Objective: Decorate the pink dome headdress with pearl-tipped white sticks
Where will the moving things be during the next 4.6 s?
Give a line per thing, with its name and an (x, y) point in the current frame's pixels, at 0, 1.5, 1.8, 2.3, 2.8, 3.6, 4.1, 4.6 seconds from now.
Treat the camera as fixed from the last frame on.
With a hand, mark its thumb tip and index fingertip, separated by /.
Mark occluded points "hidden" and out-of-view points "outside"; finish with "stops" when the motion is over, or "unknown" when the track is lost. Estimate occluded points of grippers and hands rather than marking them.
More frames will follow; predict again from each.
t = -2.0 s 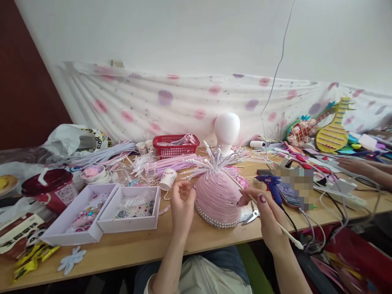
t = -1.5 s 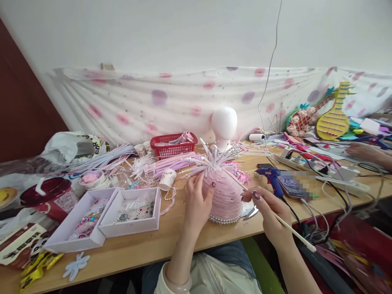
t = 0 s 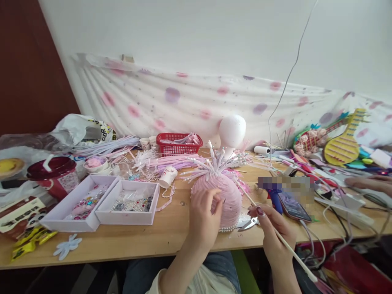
pink dome headdress: (217, 198) (224, 186) (210, 168) (200, 172) (196, 178) (206, 193) (205, 197) (207, 197)
long wooden glue stick: (277, 233) hidden hidden (259, 202) (245, 193) (240, 193) (302, 253) (291, 228)
left hand: (220, 199)/(222, 191) (228, 210)/(220, 187) (232, 190)/(226, 179) (225, 183)/(219, 179) (227, 192)/(220, 186) (221, 223)/(211, 201) (199, 219)/(192, 224) (211, 230)/(201, 220)
right hand: (258, 210)/(251, 213) (251, 172)/(241, 171) (256, 173)/(246, 173) (244, 181)/(238, 185) (223, 192)/(231, 181) (226, 191)/(222, 186) (278, 214)/(263, 231) (260, 194)/(252, 213)

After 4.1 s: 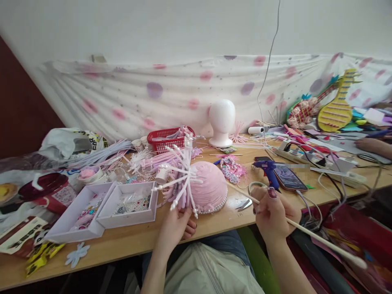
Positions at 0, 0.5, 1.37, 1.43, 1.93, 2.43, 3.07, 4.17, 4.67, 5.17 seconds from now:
pink dome headdress: (203, 186) (205, 186) (209, 189) (209, 192) (208, 197) (209, 196) (211, 197) stops
long wooden glue stick: (291, 221) (281, 201) (237, 199) (239, 204) (218, 192) (225, 193) (229, 195) (229, 197) (226, 197) (222, 198)
left hand: (198, 207)/(193, 214) (208, 216)/(200, 208) (188, 174)/(185, 173) (189, 175)/(186, 174) (189, 177)/(191, 177) (191, 181)/(191, 178) (193, 179)/(190, 178) (195, 180)/(193, 177) (191, 179)/(189, 176) (194, 178)/(190, 175)
right hand: (267, 189)/(255, 208) (250, 173)/(246, 193) (216, 173)/(217, 168) (217, 175)/(220, 171) (203, 180)/(207, 171) (204, 181)/(204, 171) (206, 188)/(205, 170) stops

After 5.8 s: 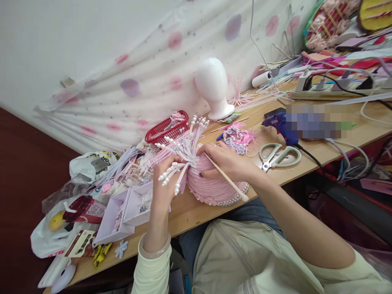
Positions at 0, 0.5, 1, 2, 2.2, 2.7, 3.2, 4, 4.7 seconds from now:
pink dome headdress: (214, 177) (215, 178) (210, 181) (210, 182) (209, 182) (212, 181) (203, 184) stops
long wooden glue stick: (225, 176) (227, 173) (228, 178) (229, 177) (226, 181) (251, 188) (230, 206) (245, 159) (245, 159)
left hand: (186, 166)/(187, 165) (184, 168)/(180, 163) (167, 183)/(169, 178) (193, 194)/(198, 201) (197, 193)/(192, 184) (206, 181)/(188, 163) (190, 173)/(180, 164) (109, 210)/(113, 209) (132, 155)/(132, 154)
right hand: (205, 172)/(198, 158) (205, 171)/(201, 156) (198, 170)/(202, 157) (198, 169)/(203, 155) (198, 169)/(203, 157) (213, 181)/(214, 157) (202, 191)/(210, 164) (242, 132)/(233, 132) (227, 126)/(220, 117)

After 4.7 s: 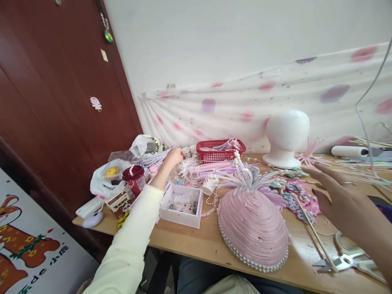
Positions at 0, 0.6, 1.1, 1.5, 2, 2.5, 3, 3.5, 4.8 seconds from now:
bunch of pearl-tipped white sticks: hidden hidden (191, 142) (211, 169) (324, 246) (315, 238) (330, 263) (326, 233) (320, 239)
left hand: (186, 156)/(186, 155) (199, 155)/(197, 152) (185, 128)/(185, 129) (204, 141)/(200, 142) (278, 213)/(265, 215) (298, 233)/(295, 249) (299, 242)/(295, 257) (297, 241)/(302, 255) (283, 236)/(288, 250)
right hand: (309, 185)/(300, 170) (327, 163)/(328, 143) (351, 180)/(326, 160) outside/(362, 192) (311, 251)/(325, 276) (300, 223)/(307, 258) (299, 247)/(303, 256) (297, 227)/(306, 250) (286, 219)/(286, 234)

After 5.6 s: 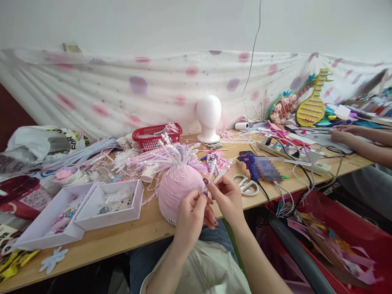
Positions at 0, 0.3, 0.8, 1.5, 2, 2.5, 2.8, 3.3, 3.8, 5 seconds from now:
bunch of pearl-tipped white sticks: (216, 175) (224, 188) (217, 179) (203, 152) (197, 156) (194, 155) (193, 155) (194, 153) (193, 152) (197, 165)
left hand: (209, 194)/(210, 203) (204, 194)/(205, 207) (201, 193)/(204, 206) (176, 181)/(179, 181) (188, 192)/(190, 182) (197, 184)/(191, 168) (196, 184)/(192, 171) (195, 183)/(193, 172) stops
right hand: (206, 180)/(213, 191) (206, 184)/(209, 195) (201, 185)/(202, 186) (191, 161)/(194, 162) (190, 163)/(191, 162) (190, 164)/(189, 161) (190, 163)/(188, 162) (192, 162)/(194, 163) (193, 163)/(196, 163) (194, 164)/(192, 164)

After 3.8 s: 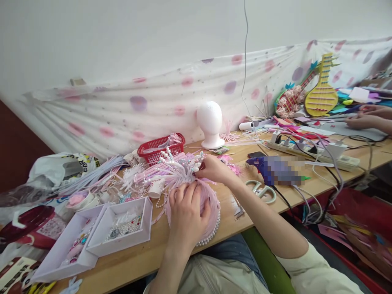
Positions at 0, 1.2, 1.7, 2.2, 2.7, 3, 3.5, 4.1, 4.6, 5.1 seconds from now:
pink dome headdress: (194, 212) (194, 214) (191, 211) (190, 209) (190, 211) (188, 212) (184, 213) (185, 212) (185, 215) (187, 215)
bunch of pearl-tipped white sticks: (197, 163) (203, 176) (202, 170) (203, 170) (198, 170) (193, 169) (193, 170) (194, 171) (197, 170) (198, 169)
left hand: (204, 199)/(203, 185) (206, 198)/(201, 186) (208, 194)/(203, 188) (210, 196)/(201, 183) (208, 198)/(202, 183) (208, 198)/(204, 184) (204, 197)/(207, 182) (221, 204)/(221, 185) (215, 207)/(218, 186) (245, 272)/(235, 259)
right hand: (199, 174)/(201, 174) (200, 176)/(197, 177) (198, 172)/(199, 174) (202, 176)/(203, 173) (202, 176)/(197, 176) (198, 171)/(193, 173) (197, 172)/(196, 175) (199, 173)/(194, 172) (197, 174)/(195, 177) (197, 174)/(193, 175)

